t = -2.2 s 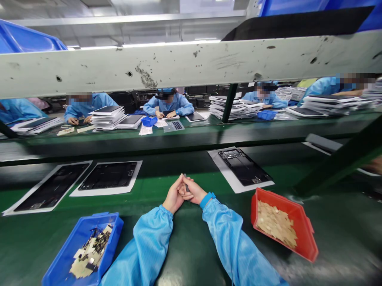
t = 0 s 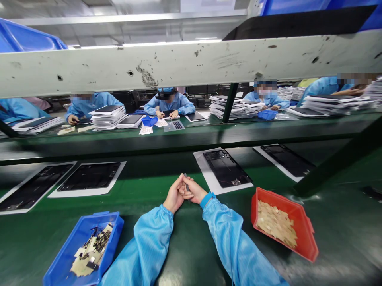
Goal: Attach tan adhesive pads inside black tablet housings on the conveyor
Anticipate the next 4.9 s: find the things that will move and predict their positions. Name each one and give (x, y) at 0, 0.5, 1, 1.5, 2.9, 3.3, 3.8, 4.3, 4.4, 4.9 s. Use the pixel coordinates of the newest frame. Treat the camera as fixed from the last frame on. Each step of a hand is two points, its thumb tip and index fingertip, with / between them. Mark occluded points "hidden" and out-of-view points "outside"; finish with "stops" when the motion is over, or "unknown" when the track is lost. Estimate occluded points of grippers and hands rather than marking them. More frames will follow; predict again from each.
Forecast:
black tweezers: (187, 185) (187, 184) (187, 185) (187, 185) (187, 185) (193, 178) (212, 178) (201, 175) (200, 175) (197, 180)
black tablet housing on white sheet: (225, 168) (225, 168) (225, 168) (225, 168) (225, 168) (225, 168) (225, 168) (170, 175) (169, 175) (160, 176)
left hand: (182, 174)/(189, 178) (182, 174)/(188, 178) (182, 174)/(188, 177) (182, 174)/(188, 178) (183, 174)/(190, 178) (189, 185)/(185, 177) (184, 198)/(181, 189) (183, 196)/(178, 186) (183, 197)/(179, 187) (171, 189)/(166, 179)
right hand: (180, 173)/(178, 186) (180, 173)/(179, 187) (180, 173)/(179, 186) (179, 174)/(180, 187) (179, 175)/(177, 187) (187, 175)/(186, 182) (211, 179)/(213, 179) (199, 176)/(201, 175) (199, 176)/(202, 175) (196, 181)/(200, 181)

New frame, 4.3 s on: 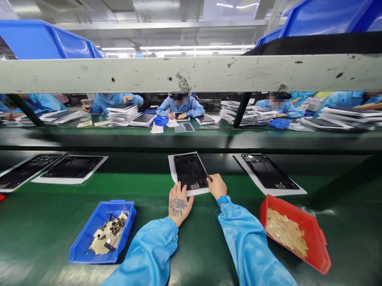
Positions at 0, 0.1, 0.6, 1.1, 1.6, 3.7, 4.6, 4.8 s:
black tweezers: (209, 178) (209, 178) (205, 182) (200, 175) hidden (223, 227) (219, 235) (220, 232)
black tablet housing on white sheet: (191, 172) (190, 171) (185, 171) (179, 170) (173, 169) (209, 275) (197, 271) (197, 274)
left hand: (192, 196)/(187, 185) (191, 196)/(188, 187) (181, 187)/(176, 178) (172, 182)/(166, 173) (172, 182)/(165, 172) unknown
right hand: (208, 178)/(210, 178) (207, 178)/(211, 177) (204, 182)/(209, 183) (198, 176)/(202, 175) (192, 174)/(194, 174) (217, 236)/(222, 241) (212, 242)/(216, 245) (213, 233)/(213, 231)

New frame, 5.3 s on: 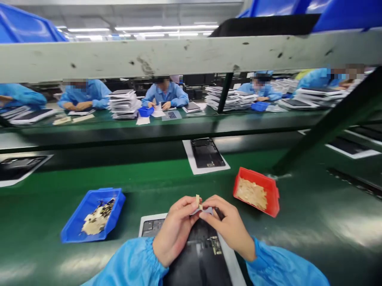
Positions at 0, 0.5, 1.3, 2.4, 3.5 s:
black tweezers: (216, 213) (255, 210) (270, 205) (276, 202) (270, 205)
small tan adhesive pad: (198, 202) (235, 208) (255, 200) (258, 198) (253, 198)
left hand: (198, 204)/(199, 205) (236, 204)/(232, 206) (260, 202)/(251, 201) (258, 194)/(256, 198) (252, 197)/(256, 200)
right hand: (201, 210)/(201, 210) (238, 207)/(241, 215) (257, 199)/(257, 206) (263, 195)/(262, 202) (257, 198)/(253, 204)

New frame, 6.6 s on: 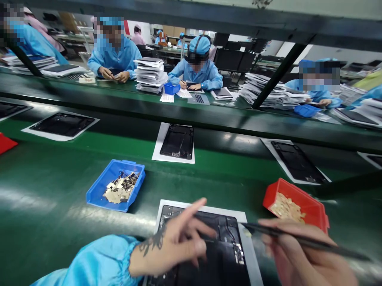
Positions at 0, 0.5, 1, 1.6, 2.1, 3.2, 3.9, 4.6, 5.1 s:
black tweezers: (301, 240) (201, 197) (197, 196) (195, 200) (193, 200) (193, 200) (193, 200) (193, 203) (201, 204)
small tan adhesive pad: (246, 231) (183, 207) (179, 206) (177, 210) stops
left hand: (201, 237)/(202, 200) (174, 220)/(181, 216) (169, 214)/(177, 208) (174, 221)/(179, 218) (170, 222)/(174, 217) (171, 220)/(174, 214) (171, 218)/(174, 213) (172, 217)/(175, 210) (172, 217)/(175, 209)
right hand: (279, 232)/(276, 229) (199, 191)/(200, 195) (192, 193)/(195, 195) (188, 199)/(190, 199) (187, 200)/(189, 200) (186, 201)/(188, 201) (186, 200)/(188, 200) (184, 203)/(187, 206) (192, 204)/(193, 205)

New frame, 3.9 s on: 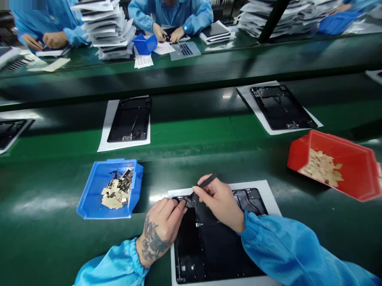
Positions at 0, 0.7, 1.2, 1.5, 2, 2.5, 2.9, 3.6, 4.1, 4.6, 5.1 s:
black tweezers: (204, 184) (205, 188) (215, 187) (209, 187) (214, 189) (213, 184) (212, 184) (212, 187) (213, 187) (205, 203) (215, 187)
left hand: (183, 209)/(185, 202) (184, 207)/(186, 198) (183, 207)/(186, 197) (185, 210)/(188, 199) (185, 210)/(189, 199) (185, 211)/(188, 199) (186, 212)/(190, 200) (188, 212)/(192, 197) stops
right hand: (195, 187)/(198, 186) (194, 190)/(199, 192) (203, 190)/(205, 190) (198, 193)/(202, 190) (201, 191)/(203, 191) (201, 187)/(204, 186) (200, 185)/(204, 184) (201, 189)/(203, 190) (202, 190)/(200, 187) (195, 202)/(194, 204) (201, 188)/(203, 188)

